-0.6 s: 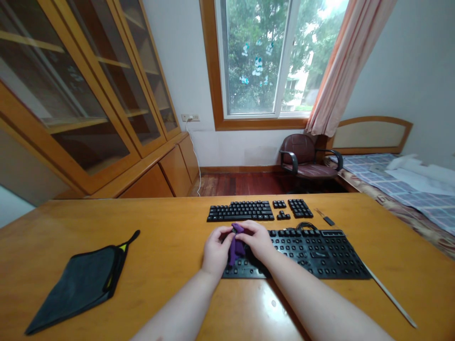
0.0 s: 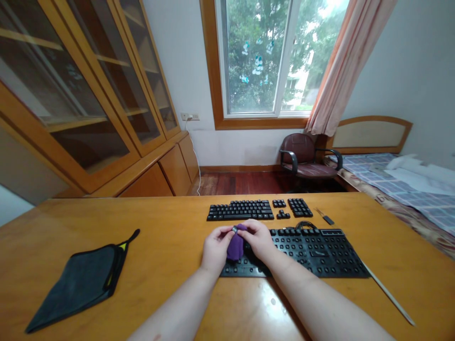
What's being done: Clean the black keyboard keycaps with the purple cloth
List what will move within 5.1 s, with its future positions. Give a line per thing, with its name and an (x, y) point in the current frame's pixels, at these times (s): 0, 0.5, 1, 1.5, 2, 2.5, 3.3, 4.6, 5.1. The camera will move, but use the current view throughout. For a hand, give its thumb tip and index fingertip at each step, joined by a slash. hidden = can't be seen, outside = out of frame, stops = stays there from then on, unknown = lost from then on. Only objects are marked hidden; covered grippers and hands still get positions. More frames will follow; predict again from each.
purple cloth: (236, 244) (237, 245) (238, 243) (237, 242) (236, 242) (237, 243) (238, 242) (241, 244) (245, 239)
left hand: (233, 231)/(232, 229) (236, 233)/(235, 228) (234, 231)/(232, 224) (235, 232)/(229, 226) (230, 229)/(229, 222) (235, 231)/(233, 229) (236, 233)/(233, 226) (238, 239)/(232, 224) (240, 238)/(234, 226)
right hand: (239, 231)/(237, 230) (241, 230)/(238, 230) (239, 230)/(236, 227) (241, 228)/(237, 225) (237, 233)/(233, 224) (241, 229)/(238, 230) (240, 229)/(236, 229) (237, 231)/(233, 229) (246, 223)/(242, 220)

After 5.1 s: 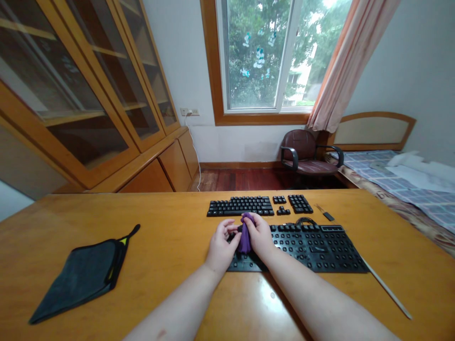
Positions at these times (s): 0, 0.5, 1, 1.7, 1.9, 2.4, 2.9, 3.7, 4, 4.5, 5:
right hand: (246, 218)/(242, 216) (241, 230)/(238, 225) (235, 232)/(236, 228) (246, 234)/(244, 229) (246, 236)/(244, 230) stops

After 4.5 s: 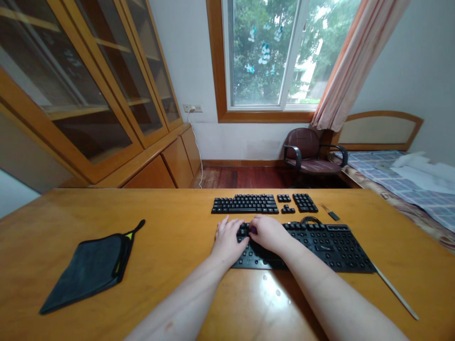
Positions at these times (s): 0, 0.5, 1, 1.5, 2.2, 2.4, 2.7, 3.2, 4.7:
purple cloth: (253, 229) (252, 230) (259, 223) (258, 227) (257, 228) (257, 228) (266, 227) (264, 226) (250, 237)
black keyboard base: (298, 247) (298, 247) (298, 247) (298, 247) (298, 247) (298, 247) (298, 247) (294, 248) (282, 246)
left hand: (246, 238)/(244, 221) (241, 233)/(243, 221) (244, 233)/(248, 232) (245, 233)/(247, 229) (244, 234)/(246, 231) (243, 234)/(245, 231) (244, 234)/(243, 220) (241, 236)/(241, 225) (242, 230)/(243, 230)
right hand: (253, 232)/(251, 230) (251, 233)/(250, 231) (256, 228)/(255, 226) (252, 232)/(250, 230) (251, 234)/(250, 231) (252, 234)/(250, 231) (261, 215)/(255, 211) (261, 212)/(258, 206) (251, 221)/(253, 220)

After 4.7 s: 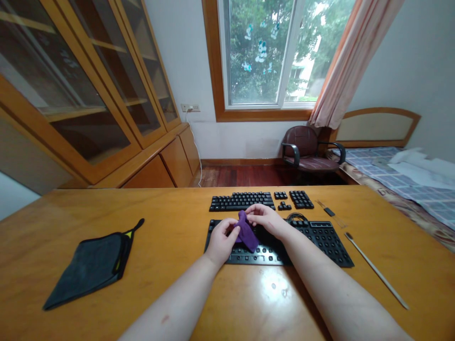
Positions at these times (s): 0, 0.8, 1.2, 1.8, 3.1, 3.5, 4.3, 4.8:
purple cloth: (246, 233) (257, 230) (258, 229) (258, 226) (259, 224) (251, 226) (244, 225) (244, 226)
black keycap: hidden hidden hidden hidden (235, 185) (242, 213) stops
left hand: (238, 227)/(239, 226) (222, 208)/(224, 208) (227, 189)/(227, 191) (234, 193)/(233, 194) (234, 183)/(233, 184) (242, 213)/(242, 210) (243, 215)/(240, 213) (243, 215)/(242, 214)
right hand: (247, 218)/(249, 217) (257, 215)/(260, 217) (258, 215)/(260, 216) (259, 214)/(261, 216) (260, 208)/(262, 210) (252, 214)/(251, 212) (246, 218)/(246, 212) (247, 218)/(250, 217)

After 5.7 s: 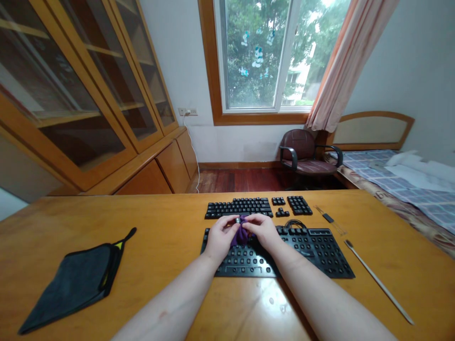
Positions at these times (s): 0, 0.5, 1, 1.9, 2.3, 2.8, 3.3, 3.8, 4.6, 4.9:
purple cloth: (241, 234) (242, 231) (241, 230) (241, 230) (242, 228) (240, 223) (243, 226) (241, 225) (249, 234) (248, 230)

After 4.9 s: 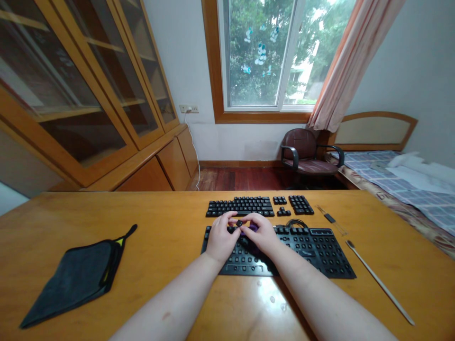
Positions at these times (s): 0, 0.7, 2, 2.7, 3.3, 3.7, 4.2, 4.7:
purple cloth: (250, 229) (252, 227) (244, 237) (251, 238) (257, 240) stops
black keycap: (240, 224) (242, 221) (237, 234) (236, 233) stops
left hand: (237, 228)/(236, 215) (237, 224)/(242, 218) (227, 216)/(231, 213) (233, 236)/(232, 228) (224, 214)/(227, 215) (231, 194)/(232, 196) (238, 199)/(238, 199) (235, 192)/(235, 190)
right hand: (243, 228)/(241, 223) (245, 225)/(244, 222) (238, 240)/(236, 235) (239, 239)/(237, 238) (256, 216)/(251, 214) (256, 216)/(250, 217) (255, 216)/(250, 218) (256, 222)/(250, 219)

